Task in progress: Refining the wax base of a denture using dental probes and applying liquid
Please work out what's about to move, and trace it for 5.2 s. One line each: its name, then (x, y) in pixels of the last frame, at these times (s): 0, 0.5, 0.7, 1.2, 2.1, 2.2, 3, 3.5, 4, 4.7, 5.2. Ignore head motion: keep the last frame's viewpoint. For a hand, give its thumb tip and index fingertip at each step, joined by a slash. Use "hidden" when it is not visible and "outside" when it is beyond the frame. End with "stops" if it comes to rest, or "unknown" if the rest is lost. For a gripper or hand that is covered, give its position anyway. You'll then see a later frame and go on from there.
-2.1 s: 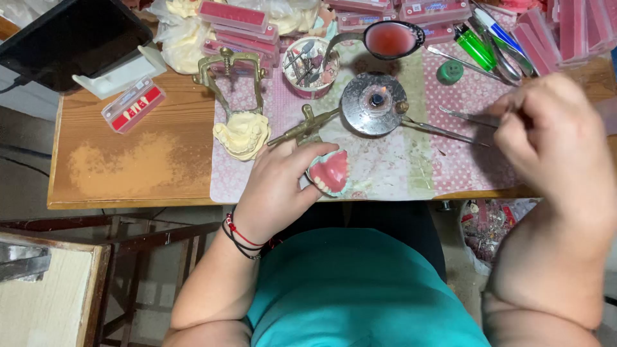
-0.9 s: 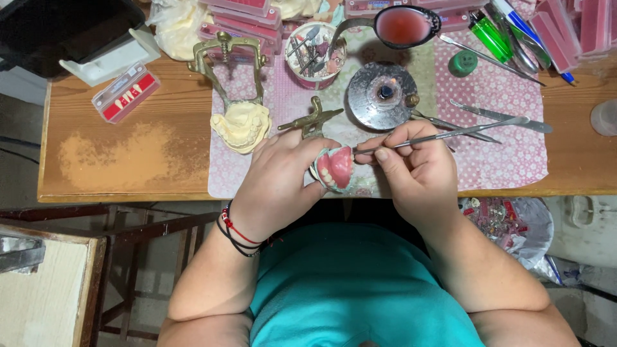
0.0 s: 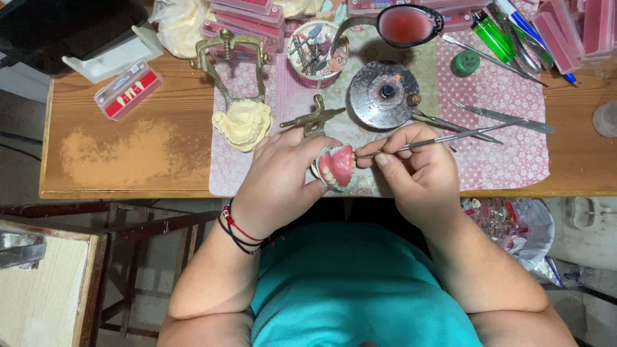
right hand: (380, 156)/(389, 151) (380, 157)/(389, 154) (379, 157)/(388, 156) (385, 161)/(396, 154) (380, 164)/(390, 160) (381, 162)/(392, 156) (382, 160)/(392, 154) (382, 159)/(392, 153) (379, 166)/(389, 164) stops

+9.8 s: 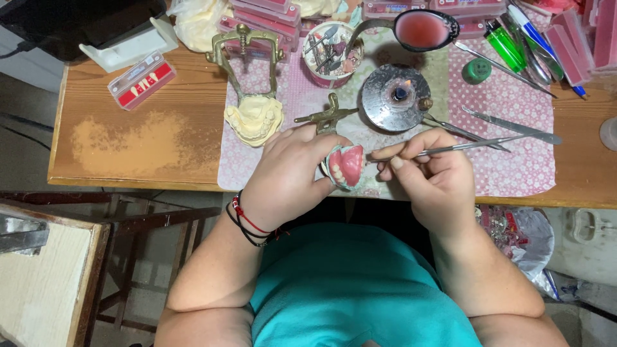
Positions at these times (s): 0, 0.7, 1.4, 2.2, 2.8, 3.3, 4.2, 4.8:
pink wax denture on a cast with brass articulator arm: (346, 166) (347, 166) (335, 162) (325, 153) (325, 152) (327, 153) (344, 152) (344, 154)
double-ended metal wax carver: (450, 147) (453, 152) (457, 154) (447, 154) (460, 148) (470, 141) outside (516, 174)
left hand: (338, 177)/(347, 150) (335, 177)/(349, 149) (323, 172)/(342, 136) (319, 166)/(330, 124) (321, 164)/(330, 125) (321, 163)/(330, 124) (321, 169)/(347, 122) (334, 176)/(334, 131)
right hand: (395, 160)/(409, 159) (392, 162)/(404, 159) (395, 163)/(405, 159) (389, 162)/(399, 160) (399, 164)/(413, 160) (410, 160)/(427, 154) outside (447, 148)/(470, 157)

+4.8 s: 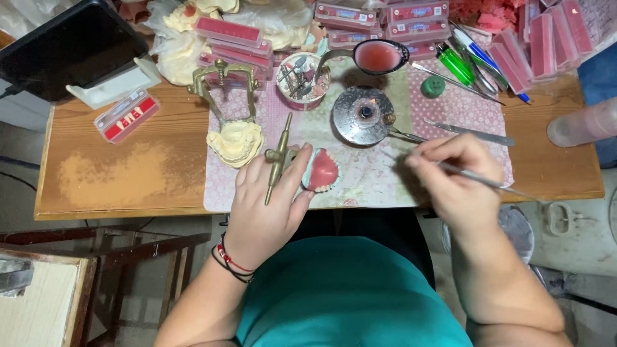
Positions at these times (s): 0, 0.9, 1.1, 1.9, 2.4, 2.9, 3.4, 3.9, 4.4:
pink wax denture on a cast with brass articulator arm: (319, 170) (315, 169) (315, 170) (316, 168) (316, 171) (314, 177) stops
double-ended metal wax carver: (469, 175) (454, 168) (448, 170) (502, 31) (473, 11) (437, 209) (415, 212) (413, 206) (352, 213)
left hand: (312, 190)/(308, 150) (294, 183)/(296, 150) (294, 183)/(296, 149) (300, 182)/(299, 152) (297, 182)/(298, 154) (324, 210)/(290, 170) (317, 206)/(293, 173) (318, 203)/(294, 172) (319, 208)/(289, 173)
right hand: (410, 157)/(430, 163) (406, 153)/(422, 157) (399, 154)/(415, 157) (421, 42)/(447, 29) (435, 20)/(428, 33) (416, 179)/(383, 140) (352, 190)/(349, 182) (352, 193)/(364, 193) (310, 227)/(336, 172)

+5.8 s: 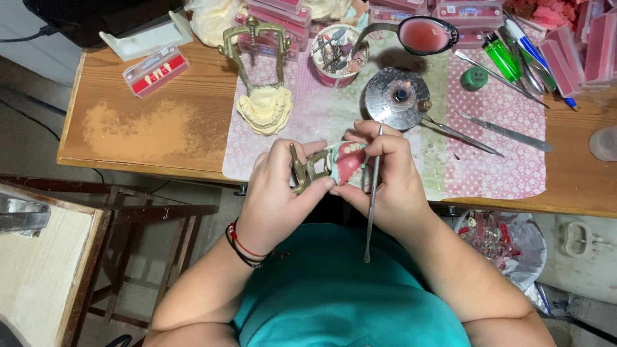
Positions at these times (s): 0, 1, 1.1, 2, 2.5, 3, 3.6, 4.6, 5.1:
pink wax denture on a cast with brass articulator arm: (348, 162) (341, 147) stops
double-ended metal wax carver: (373, 193) (442, 165) (441, 165) (413, 178) (417, 179) stops
left hand: (330, 181)/(303, 163) (299, 150)/(323, 129) (299, 150)/(323, 128) (299, 147)/(323, 124) stops
right hand: (335, 191)/(370, 155) (383, 148)/(399, 147) (383, 147)/(400, 147) (361, 149)/(376, 154) (364, 148)/(377, 154) stops

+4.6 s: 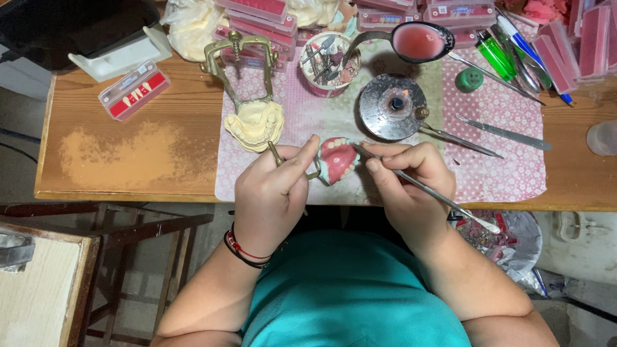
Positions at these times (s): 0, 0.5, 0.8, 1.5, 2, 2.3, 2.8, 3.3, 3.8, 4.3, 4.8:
double-ended metal wax carver: (425, 188) (423, 191) (424, 193) (426, 189) (438, 182) (434, 181) (433, 184) (439, 182) (440, 181) (439, 177) (442, 175)
right hand: (368, 160)/(386, 166) (365, 159)/(382, 165) (366, 158)/(381, 166) (368, 159)/(384, 165) (376, 156)/(397, 162) stops

